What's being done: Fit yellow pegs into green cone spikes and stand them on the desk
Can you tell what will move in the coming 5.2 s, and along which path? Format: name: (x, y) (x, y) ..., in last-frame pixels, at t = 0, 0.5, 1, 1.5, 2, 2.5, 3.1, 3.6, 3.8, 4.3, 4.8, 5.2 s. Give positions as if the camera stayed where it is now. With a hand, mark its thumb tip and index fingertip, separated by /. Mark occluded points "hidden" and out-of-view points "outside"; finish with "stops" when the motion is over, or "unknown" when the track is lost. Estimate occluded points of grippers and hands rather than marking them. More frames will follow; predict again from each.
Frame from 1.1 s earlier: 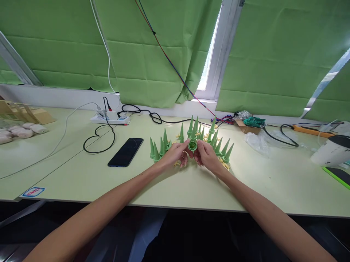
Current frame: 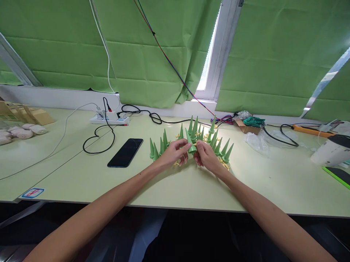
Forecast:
green cone spike: (191, 144) (191, 145) (191, 143) (192, 143) (192, 143) (191, 144) (192, 147) (191, 148) (191, 148) (192, 150) stops
left hand: (193, 144)/(187, 151) (195, 148)/(188, 151) (196, 151)/(189, 152) (193, 150)/(190, 152) (195, 148)/(191, 143) (190, 138)/(189, 145) (193, 142)/(188, 148) (193, 145)/(186, 145) (193, 146)/(185, 147) (194, 148)/(188, 149) (195, 151)/(190, 150) (195, 152)/(191, 147)
right hand: (196, 141)/(198, 153) (196, 142)/(198, 153) (195, 142)/(199, 160) (195, 141)/(199, 161) (197, 139)/(198, 155) (198, 139)/(197, 154) (196, 141)/(197, 154) (195, 142)/(198, 154) (194, 142)/(198, 154) (195, 143)/(198, 154) (195, 142)/(199, 155) (195, 141)/(200, 160)

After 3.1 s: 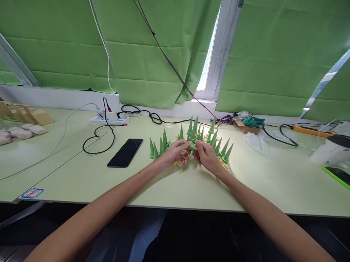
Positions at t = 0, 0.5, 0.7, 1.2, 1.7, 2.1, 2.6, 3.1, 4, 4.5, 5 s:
left hand: (193, 142)/(187, 148) (193, 145)/(186, 145) (193, 146)/(185, 147) (194, 149)/(188, 150) (195, 151)/(190, 150) (195, 152)/(191, 147) (195, 154)/(193, 151) (194, 153)/(193, 151) (190, 139)/(190, 159) (191, 141)/(192, 157) (196, 150)/(192, 154)
right hand: (195, 142)/(197, 154) (195, 143)/(198, 154) (194, 143)/(198, 154) (195, 143)/(198, 155) (195, 143)/(199, 155) (195, 142)/(200, 160) (194, 141)/(199, 162) (195, 140)/(199, 161) (197, 141)/(196, 155) (198, 140)/(196, 153) (198, 140)/(199, 153)

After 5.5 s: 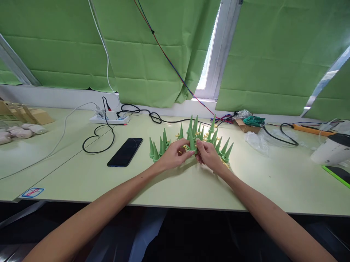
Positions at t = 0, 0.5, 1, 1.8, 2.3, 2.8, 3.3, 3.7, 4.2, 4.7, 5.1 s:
green cone spike: (192, 144) (192, 144) (193, 147) (194, 145) (192, 151) (193, 153) (193, 150) stops
left hand: (196, 152)/(191, 150) (195, 152)/(190, 151) (194, 152)/(198, 150) (192, 140)/(190, 143) (194, 144)/(190, 146) (196, 151)/(190, 150) (194, 152)/(194, 147) (191, 144)/(191, 141) (193, 141)/(194, 157) (194, 142)/(194, 157) (194, 146)/(190, 155)
right hand: (197, 139)/(200, 154) (196, 140)/(199, 159) (196, 139)/(200, 161) (200, 137)/(200, 154) (196, 140)/(198, 156) (195, 140)/(199, 161) (195, 139)/(199, 162) (197, 138)/(200, 157) (199, 139)/(199, 155) (198, 140)/(197, 155) (198, 140)/(199, 153)

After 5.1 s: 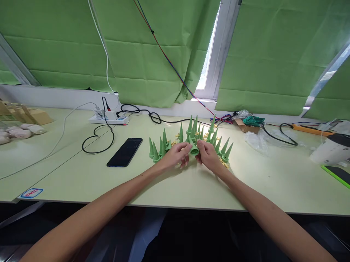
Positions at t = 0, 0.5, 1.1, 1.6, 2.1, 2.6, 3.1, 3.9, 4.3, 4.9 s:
left hand: (194, 146)/(190, 155) (196, 152)/(192, 150) (193, 153)/(197, 151) (195, 153)/(189, 157) (193, 156)/(197, 153) (194, 155)/(194, 156) (197, 152)/(190, 157) (198, 150)/(194, 155) (194, 144)/(189, 150) (191, 140)/(192, 150)
right hand: (198, 140)/(199, 153) (195, 140)/(200, 160) (194, 139)/(202, 163) (194, 141)/(201, 159) (192, 143)/(202, 160) (193, 143)/(203, 158) (193, 143)/(200, 158) (193, 143)/(199, 158) (192, 145)/(196, 158) (187, 151)/(199, 158)

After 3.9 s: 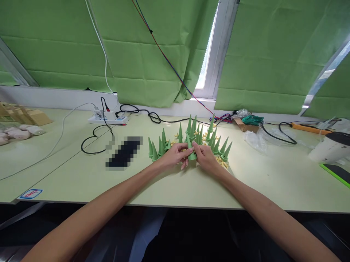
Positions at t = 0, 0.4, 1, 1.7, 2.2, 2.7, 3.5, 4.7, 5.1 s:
left hand: (197, 150)/(193, 155) (192, 144)/(188, 150) (190, 140)/(190, 150) (194, 143)/(188, 154) (193, 145)/(187, 155) (191, 143)/(187, 154) (195, 145)/(191, 153) (189, 138)/(195, 145) (189, 139)/(192, 145)
right hand: (192, 142)/(198, 157) (191, 144)/(195, 157) (186, 151)/(198, 157) (187, 155)/(197, 160) (187, 156)/(197, 161) (186, 156)/(197, 161) (187, 154)/(200, 160) (185, 153)/(199, 160) (184, 155)/(198, 160)

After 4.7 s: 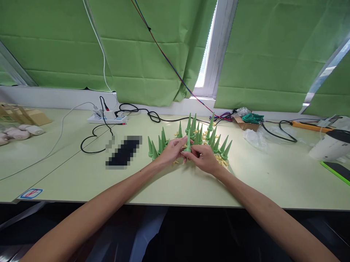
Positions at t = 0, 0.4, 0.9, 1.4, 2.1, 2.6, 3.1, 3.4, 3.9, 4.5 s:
small yellow peg: (184, 148) (185, 148) (186, 148) (187, 149) (187, 146) (191, 149) hidden hidden hidden hidden
left hand: (189, 137)/(194, 143) (189, 137)/(191, 144) (187, 136)/(192, 144) (187, 137)/(184, 148) (185, 138)/(182, 142) (188, 143)/(182, 149) (188, 147)/(185, 151) (185, 145)/(188, 145) (182, 150)/(186, 147) (179, 154)/(185, 150)
right hand: (185, 152)/(199, 158) (184, 153)/(198, 159) (185, 155)/(198, 160) (185, 155)/(197, 160) (184, 157)/(190, 159) (196, 150)/(196, 153) (193, 146)/(194, 151) stops

